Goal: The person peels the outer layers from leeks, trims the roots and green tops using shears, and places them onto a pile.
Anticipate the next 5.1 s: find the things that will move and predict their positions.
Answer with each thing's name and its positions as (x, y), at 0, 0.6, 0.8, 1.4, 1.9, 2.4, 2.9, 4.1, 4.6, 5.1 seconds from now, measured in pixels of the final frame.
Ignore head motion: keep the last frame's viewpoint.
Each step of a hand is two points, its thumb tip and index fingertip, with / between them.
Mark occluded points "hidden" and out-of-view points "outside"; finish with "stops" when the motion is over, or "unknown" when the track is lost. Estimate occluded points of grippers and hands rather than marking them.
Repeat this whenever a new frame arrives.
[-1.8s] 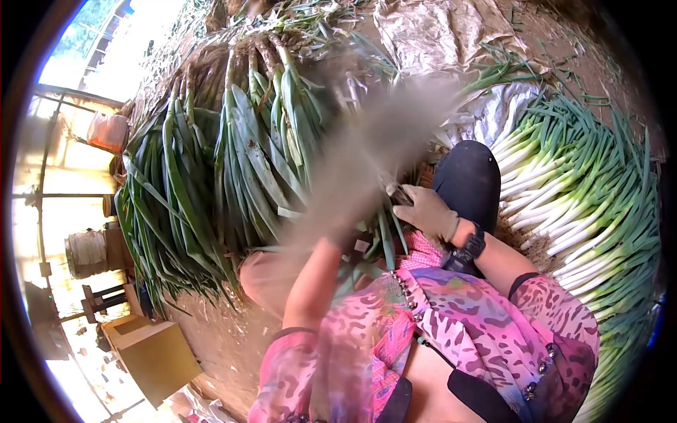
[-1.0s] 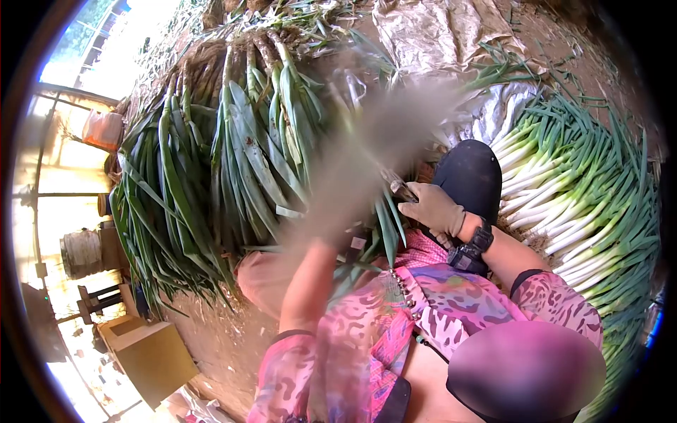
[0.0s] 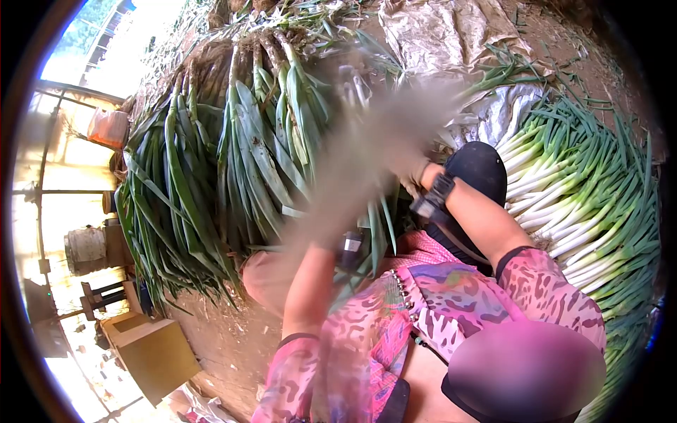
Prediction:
metal air nozzle tool with hose: hidden hidden hidden hidden (393, 177) (386, 189) (402, 198) (400, 185) (396, 170) (406, 169)
leek with broad leaves: (304, 104) (304, 104) (304, 104) (304, 104) (302, 96) (326, 138) (336, 146) (356, 164) (361, 163) (353, 157)
left hand: (369, 188)/(372, 179) (379, 190)/(380, 188) (381, 190)/(382, 193) (372, 204)/(375, 193) (320, 122)/(295, 114) (352, 184)/(345, 169) (355, 172)/(342, 171) (370, 169)/(345, 143) (365, 169)/(351, 148) (340, 162)/(337, 153)
right hand: (378, 159)/(385, 158) (385, 166)/(389, 161) (361, 135)/(371, 134) (363, 139)/(373, 142) (372, 171)/(380, 171) (365, 177)/(365, 179) (409, 222)/(412, 211) (389, 188)/(394, 187) (378, 164)/(382, 161) (372, 140)/(368, 133)

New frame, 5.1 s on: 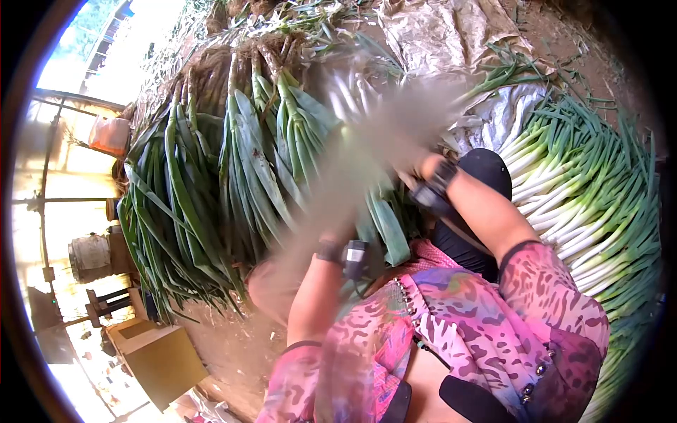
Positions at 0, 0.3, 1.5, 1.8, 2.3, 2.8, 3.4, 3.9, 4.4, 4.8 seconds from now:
metal air nozzle tool with hose: (410, 180) (417, 180) (387, 172) (384, 181) (393, 195) (384, 164) (411, 166) (404, 166) (399, 166) (391, 173)
thick leek: (295, 121) (295, 121) (306, 131) (329, 152) (343, 157) (352, 155) (357, 151) (363, 149) (357, 150) hidden
left hand: (343, 174)/(340, 163) (350, 173)/(349, 160) (324, 153)/(305, 151) (350, 177)/(329, 168) (365, 175)/(346, 166) (368, 174)/(347, 158) (374, 178)/(372, 163) (375, 183)/(372, 173) (372, 174)/(366, 163) (246, 151)/(222, 149)
right hand: (375, 150)/(371, 143) (405, 183)/(405, 184) (372, 161)/(382, 152) (368, 172)/(375, 164) (391, 214)/(396, 208) (359, 147)/(363, 146) (396, 161)/(400, 164) (368, 136)/(376, 131) (378, 165)/(386, 161) (386, 190)/(384, 175)

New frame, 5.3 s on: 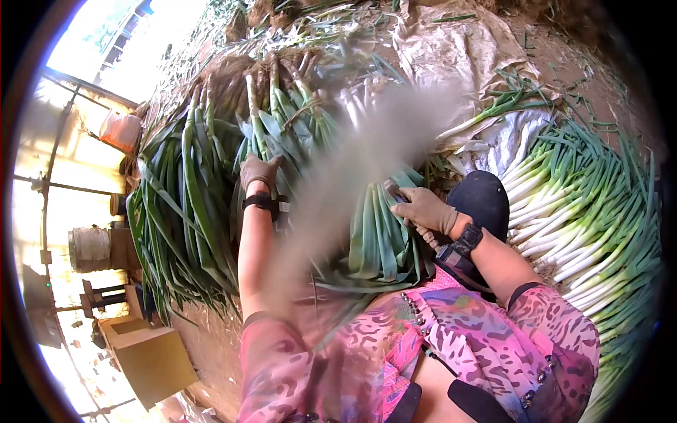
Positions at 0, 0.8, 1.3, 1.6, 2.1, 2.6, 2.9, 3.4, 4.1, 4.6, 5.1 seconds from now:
metal air nozzle tool with hose: (398, 194) (357, 195) (354, 198) (352, 186) (342, 179) (333, 173) hidden hidden hidden hidden hidden
bunch of leeks: (263, 153) (303, 170) (297, 169) (296, 172) (284, 164) (281, 168) (293, 162) (286, 164) (288, 170) (296, 163) (262, 192)
left hand: (277, 154)/(253, 153) (324, 188)/(320, 180) (328, 190)/(325, 182) (314, 179)/(318, 183) (289, 180)/(303, 189) (291, 193)/(279, 190) (312, 159)/(288, 154) (304, 181)/(296, 175) (298, 174)/(283, 173) (298, 164)/(298, 164) (291, 214)/(285, 196)
right hand: (393, 208)/(395, 207) (347, 199)/(352, 193) (353, 212)/(353, 204) (331, 184)/(338, 177) (290, 139)/(311, 147) (311, 166)/(321, 164) (280, 128)/(298, 140) (306, 135)/(318, 131) (358, 159)/(365, 150) (312, 158)/(319, 145) (330, 122)/(358, 69)

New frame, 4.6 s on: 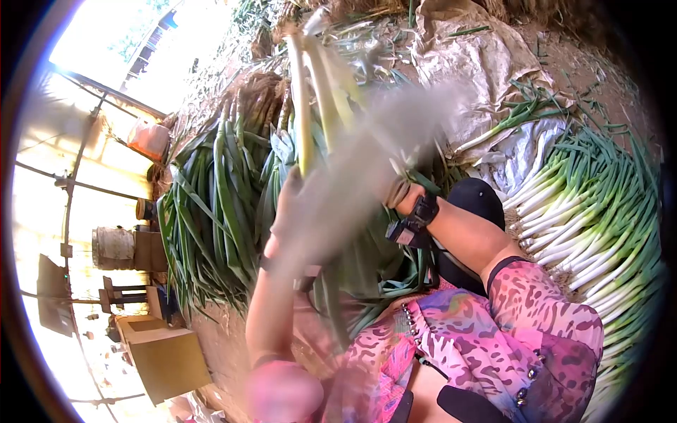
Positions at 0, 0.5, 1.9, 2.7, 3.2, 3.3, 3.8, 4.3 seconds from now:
bunch of leeks: (317, 169) (287, 188) (125, 186) (466, 207) (620, 252) (616, 255) (605, 239) hidden
left hand: (319, 170)/(319, 170) (310, 208)/(306, 194) (103, 173)/(102, 167) (458, 213)/(476, 191) (451, 172)/(459, 142) (433, 190)/(435, 166) (402, 211)/(387, 194) (406, 188)/(390, 179)
right hand: (331, 165)/(338, 155) (345, 132)/(366, 87) (459, 87)/(454, 75) (507, 223)/(510, 202) (614, 244)/(609, 249) (609, 250)/(601, 261) (603, 248)/(603, 259) (511, 158)/(517, 148)

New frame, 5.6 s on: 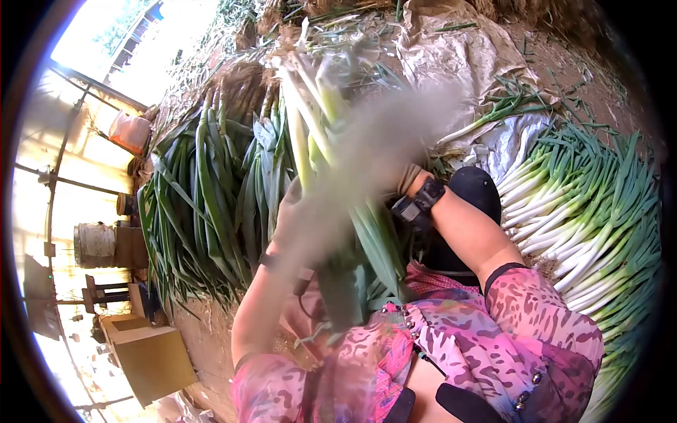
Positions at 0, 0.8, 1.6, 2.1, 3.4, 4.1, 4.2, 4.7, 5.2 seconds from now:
bunch of white-stemmed leeks: (336, 174) (344, 176) (282, 193) (302, 168) (335, 170) (340, 185) (336, 186) (333, 180) (333, 181)
handful of leek peels: hidden hidden hidden hidden hidden (411, 102) (407, 97) (411, 114) (405, 82)
left hand: (326, 192)/(324, 172) (348, 194)/(344, 168) (280, 174)/(280, 171) (287, 137)/(293, 137) (361, 166)/(366, 138) (369, 158)/(364, 153) (365, 161)/(360, 157) (358, 166)/(353, 164) (348, 162)/(350, 160)
right hand: (350, 164)/(342, 157) (353, 167)/(353, 166) (363, 173)/(367, 178) (314, 186)/(314, 180) (353, 61)/(364, 49) (341, 64)/(330, 51) (336, 44)/(329, 34) (355, 57)/(348, 47) (371, 28)/(375, 23)

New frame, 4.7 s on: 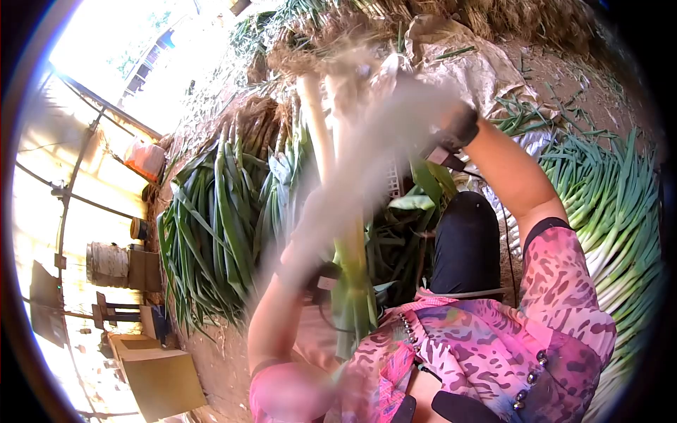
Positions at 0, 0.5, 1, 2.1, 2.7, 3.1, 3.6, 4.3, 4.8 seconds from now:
bunch of white-stemmed leeks: (345, 211) (345, 212) (352, 218) (362, 216) (340, 213) (344, 217) (350, 220) (267, 227) (136, 204)
handful of leek peels: (413, 148) (406, 117) (414, 136) (399, 160) (436, 70) (408, 156) (409, 149) (477, 115) (480, 153)
left hand: (365, 199)/(361, 197) (357, 195)/(358, 193) (368, 205)/(368, 201) (378, 204)/(374, 196) (354, 206)/(354, 201) (355, 205)/(358, 198) (359, 201)/(368, 206) (252, 200)/(259, 187) (107, 203)/(97, 181)
right hand: (359, 98)/(353, 88) (373, 68)/(376, 63) (372, 101)/(363, 94) (362, 125)/(365, 106) (431, 67)/(424, 61) (379, 119)/(367, 112) (380, 99)/(362, 94) (485, 101)/(481, 94) (491, 144)/(488, 132)

